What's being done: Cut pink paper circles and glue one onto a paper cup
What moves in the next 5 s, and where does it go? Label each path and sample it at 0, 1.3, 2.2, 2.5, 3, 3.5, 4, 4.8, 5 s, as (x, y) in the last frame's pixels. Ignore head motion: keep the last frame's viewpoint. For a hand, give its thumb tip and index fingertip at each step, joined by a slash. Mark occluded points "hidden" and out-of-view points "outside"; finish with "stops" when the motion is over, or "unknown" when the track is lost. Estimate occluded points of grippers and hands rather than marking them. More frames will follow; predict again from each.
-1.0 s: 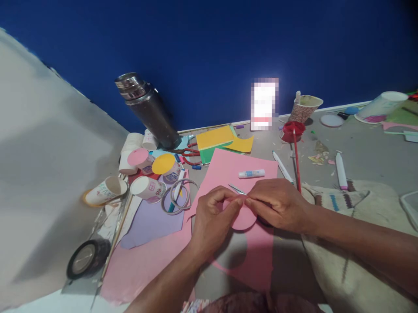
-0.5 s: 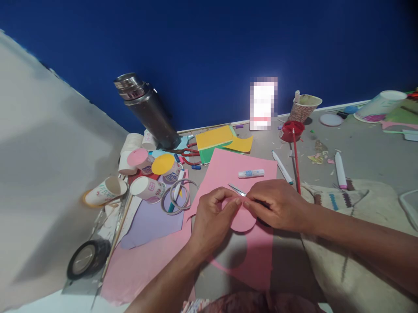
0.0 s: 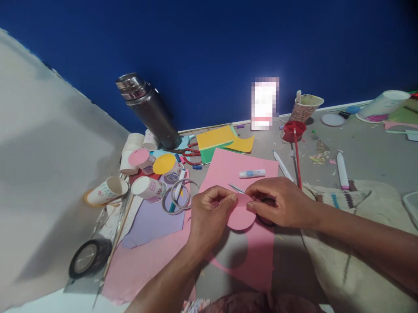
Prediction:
pink paper circle: (240, 213) (228, 188) (231, 201) (230, 197) (230, 199) (232, 197) (233, 194) (237, 189) (234, 191)
white and blue glue stick: (252, 174) (255, 162) (255, 171) (254, 166) (241, 193) (238, 196) (240, 190) (245, 187) (242, 189)
left hand: (235, 197)/(236, 203) (235, 188)/(227, 178) (234, 188)/(230, 190) (225, 186)/(220, 191) (226, 194)/(222, 172) (225, 193)/(220, 171) (228, 194)/(216, 169) (227, 189)/(214, 168) (227, 185)/(208, 167)
right hand: (247, 203)/(250, 204) (258, 165)/(261, 165) (261, 172)/(265, 169) (256, 173)/(261, 172) (245, 196)/(247, 194) (241, 198)/(248, 197) (243, 193)/(250, 193) (245, 189)/(253, 191) (243, 192)/(251, 193)

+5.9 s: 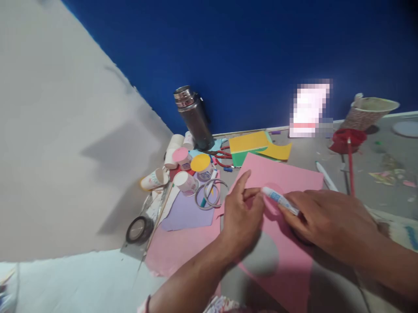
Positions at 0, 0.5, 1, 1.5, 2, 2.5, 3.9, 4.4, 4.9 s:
left hand: (260, 194)/(250, 171) (259, 192)/(248, 169) (263, 190)/(267, 189) (261, 190)/(265, 193) (263, 192)/(270, 188) (261, 190)/(269, 190) (262, 191)/(274, 188) (263, 190)/(268, 185) (263, 190)/(268, 185)

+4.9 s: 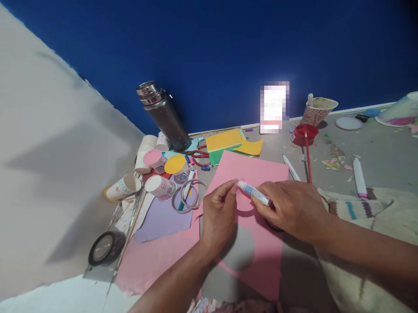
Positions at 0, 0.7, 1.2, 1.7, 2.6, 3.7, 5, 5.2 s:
pink paper circle: (244, 197) (241, 194) (242, 201) (244, 197) (245, 196) (243, 195) (233, 183) (233, 183)
white and blue glue stick: (253, 192) (258, 192) (251, 196) (255, 194) (252, 197) (263, 169) hidden hidden
left hand: (237, 187)/(241, 182) (231, 190)/(231, 176) (237, 187)/(238, 186) (236, 186)/(238, 191) (235, 188)/(238, 195) (232, 194)/(235, 180) (149, 193)/(137, 184) (157, 189)/(150, 179)
right hand: (256, 194)/(267, 198) (258, 194)/(265, 197) (252, 200)/(258, 196) (253, 196)/(263, 197) (254, 199)/(261, 198) (266, 170)/(268, 177) unknown

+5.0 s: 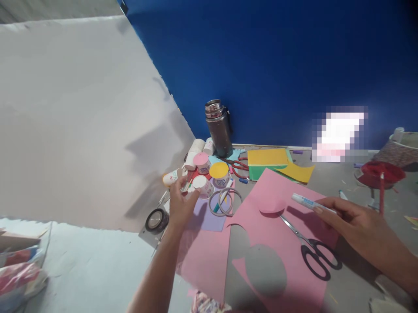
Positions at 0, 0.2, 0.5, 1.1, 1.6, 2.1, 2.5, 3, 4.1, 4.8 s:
white and blue glue stick: hidden hidden (317, 198) (373, 183) (354, 178) (338, 196) (308, 185) (326, 167) (295, 164) (331, 177)
short printed paper cup with white base: (202, 185) (203, 185) (195, 184) (306, 188) (306, 191) stops
left hand: (198, 188)/(189, 178) (203, 186)/(198, 176) (195, 182)/(186, 175) (310, 194)/(311, 177) (316, 202)/(311, 181) (314, 203)/(313, 185) (314, 202)/(314, 185) (313, 203)/(307, 184) (316, 204)/(306, 187) (317, 205)/(308, 185)

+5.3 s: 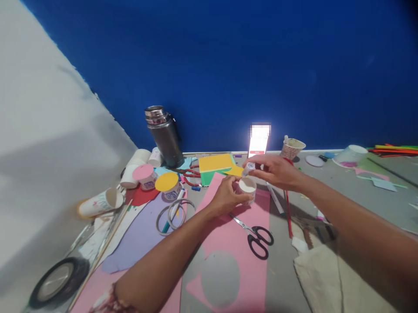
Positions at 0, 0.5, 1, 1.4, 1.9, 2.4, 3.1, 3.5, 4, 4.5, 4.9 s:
pink paper circle: hidden hidden hidden hidden hidden (220, 205) (241, 192) (245, 185) stops
white and blue glue stick: (248, 170) (252, 167) (241, 175) (248, 182) (277, 171) (259, 224) (252, 230) stops
short printed paper cup with white base: (246, 190) (247, 191) (246, 192) (247, 193) (247, 192) (255, 197) stops
left hand: (253, 197)/(244, 181) (253, 197)/(246, 182) (251, 198)/(245, 184) (253, 198)/(246, 183) (248, 187)/(241, 169) (223, 191)/(220, 193) (234, 193)/(228, 196) (239, 184)/(233, 189) (242, 182)/(235, 187) stops
right hand: (247, 171)/(243, 168) (253, 168)/(251, 168) (242, 174)/(238, 174) (248, 180)/(244, 181) (273, 174)/(273, 170) (263, 226)/(262, 224) (263, 193)/(256, 198) (261, 178)/(257, 180) (257, 178)/(251, 176) stops

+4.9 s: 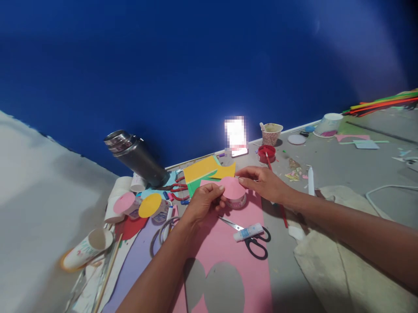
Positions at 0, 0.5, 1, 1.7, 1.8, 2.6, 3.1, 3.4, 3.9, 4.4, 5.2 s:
left hand: (227, 187)/(221, 196) (228, 188)/(222, 197) (229, 189)/(222, 190) (236, 198)/(236, 180) (233, 198)/(236, 180) (229, 192)/(230, 181) (230, 192)/(228, 178) (230, 192)/(229, 180) (231, 192)/(229, 180) (231, 193)/(229, 179) (234, 195)/(233, 179)
right hand: (239, 180)/(234, 178) (237, 183)/(232, 178) (236, 190)/(231, 183) (249, 182)/(240, 179) (246, 183)/(239, 181) (240, 189)/(236, 184) stops

